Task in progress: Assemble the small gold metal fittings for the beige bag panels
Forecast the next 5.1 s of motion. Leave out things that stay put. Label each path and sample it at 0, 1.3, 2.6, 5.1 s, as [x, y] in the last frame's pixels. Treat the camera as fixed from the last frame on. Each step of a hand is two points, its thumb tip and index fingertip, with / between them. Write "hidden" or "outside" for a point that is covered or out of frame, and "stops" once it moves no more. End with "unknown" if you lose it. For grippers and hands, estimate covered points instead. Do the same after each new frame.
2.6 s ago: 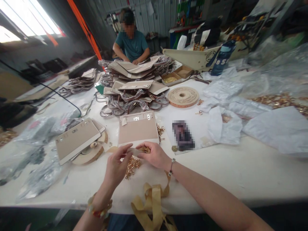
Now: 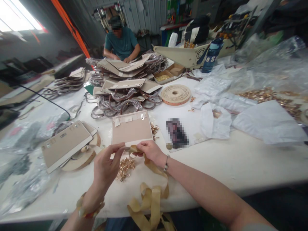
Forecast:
left hand: [123, 148]/[124, 146] [127, 154]/[133, 151] [144, 119]/[145, 114] unknown
right hand: [134, 145]/[133, 152] [129, 152]/[129, 153] [132, 147]/[134, 150] [130, 154]/[132, 145]

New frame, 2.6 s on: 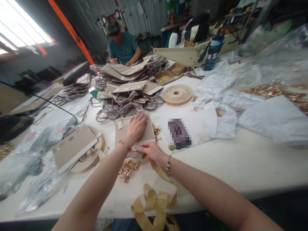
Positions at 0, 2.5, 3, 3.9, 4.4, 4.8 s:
beige bag panel with metal fittings: [75, 148] hidden [61, 142] [128, 132] [128, 140] [128, 140]
right hand: [134, 149]/[136, 152] [132, 155]/[134, 147] [132, 163]/[132, 154] [132, 173]/[127, 165] [132, 159]/[128, 153] [132, 155]/[134, 149]

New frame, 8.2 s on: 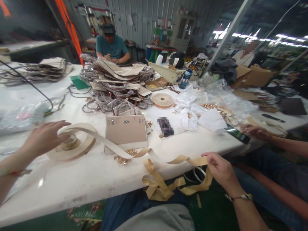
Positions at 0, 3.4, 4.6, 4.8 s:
long tan tape strip with backing: [161, 176] [157, 159] [157, 189] [160, 178]
left hand: [75, 130]/[71, 124] [115, 164]/[114, 156] [135, 168]/[134, 172] [127, 157]/[125, 160]
right hand: [209, 161]/[209, 164] [188, 148]/[189, 149] [139, 184]/[137, 177] [147, 171]/[148, 176]

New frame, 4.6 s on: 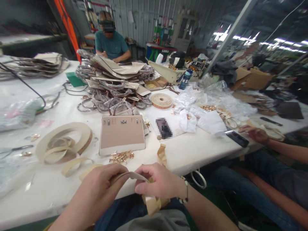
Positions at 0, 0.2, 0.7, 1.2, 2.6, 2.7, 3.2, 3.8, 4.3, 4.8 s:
long tan tape strip with backing: [153, 198] [156, 185] [161, 161] [156, 156] [156, 163] [157, 163] [153, 165] [153, 160] stops
left hand: [130, 174]/[129, 177] [122, 161]/[120, 164] [128, 149]/[123, 158] [137, 141]/[142, 136] [139, 134]/[140, 132] [140, 134]/[141, 131] [138, 136]/[140, 136] [111, 119]/[109, 121] [113, 121]/[107, 120] [111, 117]/[104, 115]
right hand: [133, 192]/[131, 183] [143, 178]/[144, 182] [163, 134]/[163, 138] [146, 131]/[145, 135] [141, 135]/[136, 133] [141, 133]/[138, 134] [140, 135]/[138, 139] [141, 131]/[137, 130] [139, 133]/[142, 137] [138, 136]/[139, 138]

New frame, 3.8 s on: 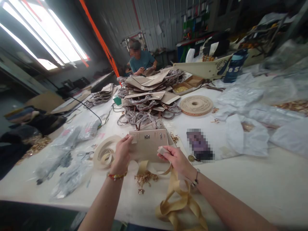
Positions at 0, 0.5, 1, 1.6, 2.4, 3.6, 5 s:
long tan tape strip with backing: [176, 198] [178, 199] [178, 197] [180, 202] stops
left hand: [133, 136]/[133, 137] [136, 137]/[133, 136] [134, 134]/[130, 131] [156, 156]/[159, 150] [146, 136]/[147, 137] [159, 156]/[160, 153] [166, 153]/[166, 157]
right hand: [161, 152]/[158, 148] [159, 154]/[164, 159] [160, 157]/[161, 158] [158, 158]/[158, 159] [160, 153]/[158, 151] [159, 159]/[161, 158] [167, 149]/[168, 146]

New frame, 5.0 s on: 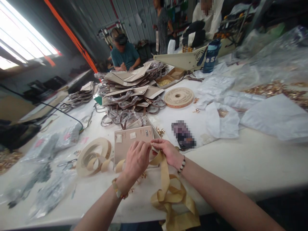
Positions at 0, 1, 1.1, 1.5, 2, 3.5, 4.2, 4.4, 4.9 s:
beige bag panel with metal fittings: [133, 141] [133, 141] [133, 141] [133, 147] [126, 87] stops
long tan tape strip with backing: [168, 191] [169, 194] [169, 193] [169, 188] [167, 161] [165, 162] [167, 179] [166, 188] [168, 192]
left hand: [151, 148]/[152, 151] [147, 134]/[146, 132] [148, 134]/[147, 128] [143, 129]/[141, 127] [102, 72]/[96, 69] [149, 149]/[153, 152] [140, 157]/[142, 159] [135, 156]/[136, 157] [145, 153]/[144, 148]
right hand: [151, 144]/[153, 141] [152, 143]/[153, 140] [152, 143]/[153, 140] [150, 152]/[149, 147] [156, 147]/[155, 141] [152, 148]/[154, 146] [149, 152]/[150, 150] [150, 151]/[149, 152] [146, 154]/[144, 151]

